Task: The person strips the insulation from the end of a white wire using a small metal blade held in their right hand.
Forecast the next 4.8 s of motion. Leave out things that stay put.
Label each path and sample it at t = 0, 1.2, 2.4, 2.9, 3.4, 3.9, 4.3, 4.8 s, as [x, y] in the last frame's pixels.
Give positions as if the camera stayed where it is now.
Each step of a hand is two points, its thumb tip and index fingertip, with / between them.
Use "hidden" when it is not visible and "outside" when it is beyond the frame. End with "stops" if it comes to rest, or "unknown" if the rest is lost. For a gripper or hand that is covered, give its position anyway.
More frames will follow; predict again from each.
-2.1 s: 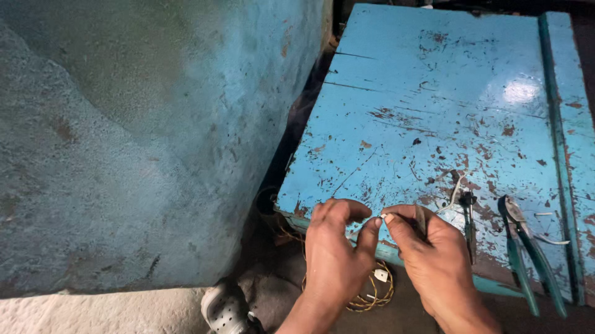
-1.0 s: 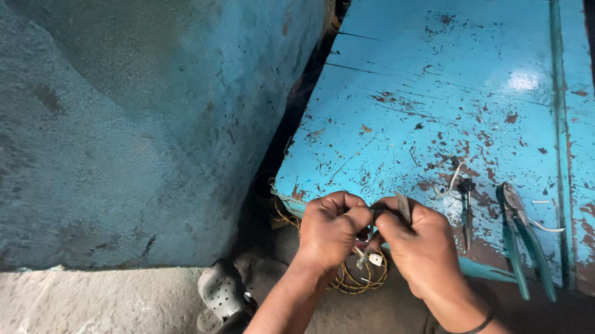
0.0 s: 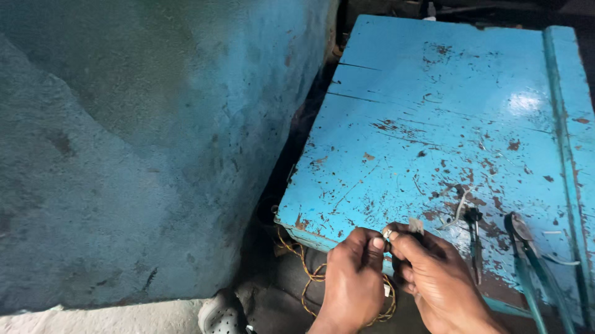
short white wire: [386, 236] [388, 229] [382, 225] [375, 221] [369, 217] [360, 211] [350, 224] [349, 225]
small flat metal blade: [416, 227] [423, 219] [422, 219] [424, 211] [385, 219] [381, 215] [377, 224] [366, 224]
left hand: [380, 239]/[381, 248] [383, 238]/[377, 245] [374, 228]/[384, 247] [366, 224]/[375, 239] [362, 223]/[370, 223] [355, 216]/[366, 209] [342, 214]/[356, 211] [344, 215]/[356, 211]
right hand: [399, 240]/[393, 242] [397, 230]/[398, 227] [398, 226]/[392, 221] [408, 222]/[403, 210] [383, 227]/[382, 223] [376, 227]/[374, 212] [372, 240]/[383, 219] [362, 238]/[371, 225]

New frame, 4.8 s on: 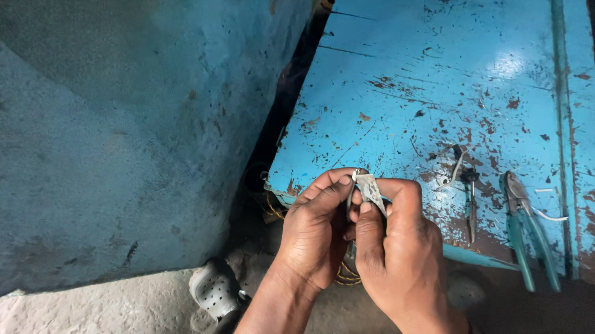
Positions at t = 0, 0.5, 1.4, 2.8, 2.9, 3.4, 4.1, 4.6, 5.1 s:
short white wire: [351, 190] [350, 188] [347, 187] [333, 182] [333, 183] [336, 179] [328, 180] [327, 177] [329, 182]
small flat metal blade: [369, 189] [370, 188] [357, 183] [344, 190] [344, 190] [344, 185] [336, 189] [337, 193] [341, 185]
left hand: [345, 179]/[358, 175] [343, 178]/[355, 175] [337, 176]/[351, 174] [322, 176]/[340, 171] [323, 176]/[341, 171] [327, 177]/[347, 172] [321, 177]/[338, 177] [320, 176]/[337, 176] [319, 177]/[336, 171]
right hand: [364, 204]/[375, 190] [365, 202]/[376, 190] [355, 197]/[371, 192] [344, 204]/[358, 206] [344, 203]/[357, 207] [344, 198]/[358, 200] [334, 206]/[348, 201] [336, 212]/[348, 201] [340, 200]/[353, 199]

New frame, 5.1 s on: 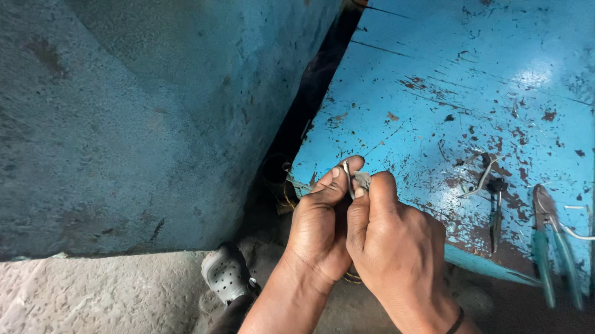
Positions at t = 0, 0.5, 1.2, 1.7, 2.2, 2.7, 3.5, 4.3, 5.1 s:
short white wire: [349, 177] [351, 173] [346, 173] [351, 176] [351, 174] [342, 177] [343, 181] [338, 178] [334, 180]
small flat metal blade: [362, 181] [360, 178] [354, 185] [362, 178] [360, 178] [349, 185] [353, 183] [345, 187] [340, 192]
left hand: [339, 171]/[357, 166] [342, 171]/[363, 167] [340, 173]/[353, 173] [343, 168]/[354, 171] [342, 170]/[354, 176] [336, 176]/[337, 184] [335, 175]/[343, 176] [333, 177]/[336, 181] [327, 178]/[331, 179]
right hand: [360, 196]/[373, 196] [358, 192]/[372, 194] [349, 202]/[362, 196] [360, 193]/[373, 193] [355, 196]/[374, 196] [345, 201]/[357, 195] [352, 198]/[366, 199] [341, 201]/[353, 197] [340, 207]/[348, 200]

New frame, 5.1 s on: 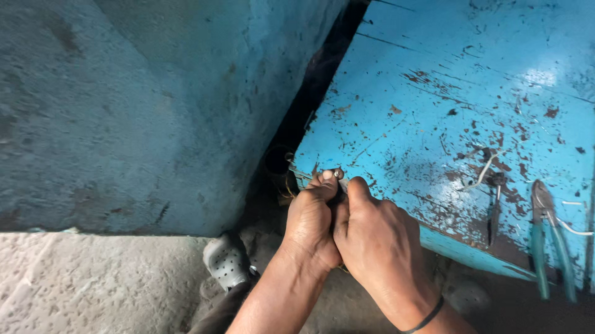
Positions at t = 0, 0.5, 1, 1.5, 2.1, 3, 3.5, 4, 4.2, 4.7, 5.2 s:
short white wire: [337, 174] [360, 196] [366, 195] [387, 173] [386, 173] [387, 174] [380, 185] [384, 176] [382, 175] stops
small flat metal blade: [343, 186] [404, 164] [410, 171] [420, 166] [424, 162] [408, 180] [418, 170] [427, 170] stops
left hand: [330, 173]/[333, 174] [352, 171]/[357, 185] [363, 177]/[360, 183] [381, 182]/[381, 182] [379, 177]/[386, 190] [379, 177]/[377, 177] [375, 175]/[376, 180] stops
right hand: [343, 200]/[350, 194] [375, 184]/[370, 177] [383, 184]/[378, 180] [395, 176]/[391, 174] [396, 178]/[394, 176] [391, 178]/[400, 166] [392, 182]/[385, 181] [393, 181]/[389, 176] stops

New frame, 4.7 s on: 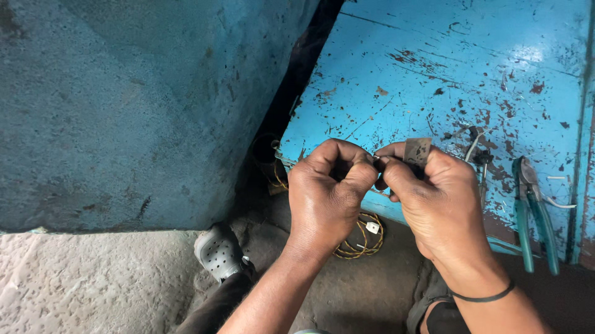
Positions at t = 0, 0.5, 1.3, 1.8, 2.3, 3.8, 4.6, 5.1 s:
short white wire: [375, 159] [374, 157] [376, 159] [369, 195] [375, 175] [380, 176] [369, 174] [368, 177]
small flat metal blade: [416, 152] [420, 151] [411, 153] [409, 153] [409, 158] [415, 156] [390, 164] [383, 163]
left hand: [368, 164]/[365, 170] [367, 162]/[365, 166] [371, 163]/[370, 165] [375, 170]/[373, 175] [368, 168]/[365, 177] [373, 160]/[380, 155] [357, 162]/[371, 155] [358, 159]/[371, 157]
right hand: [388, 166]/[381, 158] [387, 166]/[382, 159] [386, 164]/[384, 163] [390, 175]/[385, 176] [386, 175]/[385, 176] [388, 168]/[386, 170] [382, 173]/[395, 148] [377, 173]/[393, 154]

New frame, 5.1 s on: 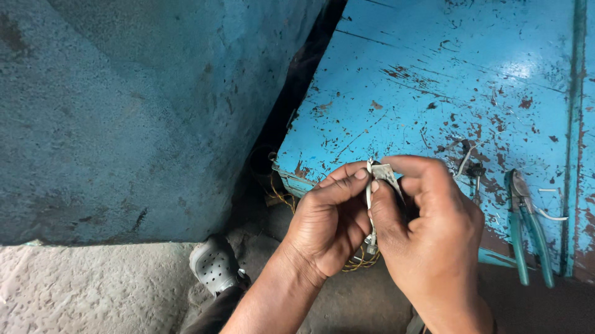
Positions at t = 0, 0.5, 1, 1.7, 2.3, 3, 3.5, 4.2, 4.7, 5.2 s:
short white wire: [369, 188] [361, 169] [356, 171] [352, 171] [357, 171] [358, 169] [350, 165] [356, 171] [352, 173] [349, 174]
small flat metal blade: [385, 175] [375, 176] [368, 182] [365, 187] [371, 180] [372, 177] [364, 185] [369, 180] [365, 183] [359, 188]
left hand: [359, 171]/[372, 169] [358, 170]/[365, 173] [352, 172]/[355, 176] [346, 170]/[356, 173] [350, 168]/[362, 169] [353, 172]/[361, 172] [341, 167]/[351, 171] [349, 170]/[359, 174] [348, 173]/[350, 179] [342, 175]/[346, 179]
right hand: [378, 186]/[394, 167] [366, 180]/[386, 188] [360, 187]/[378, 199] [362, 195]/[380, 202] [368, 186]/[382, 194] [367, 184]/[385, 194] [360, 195]/[378, 202] [364, 186]/[382, 196] [359, 188]/[377, 198] [354, 195]/[372, 202]

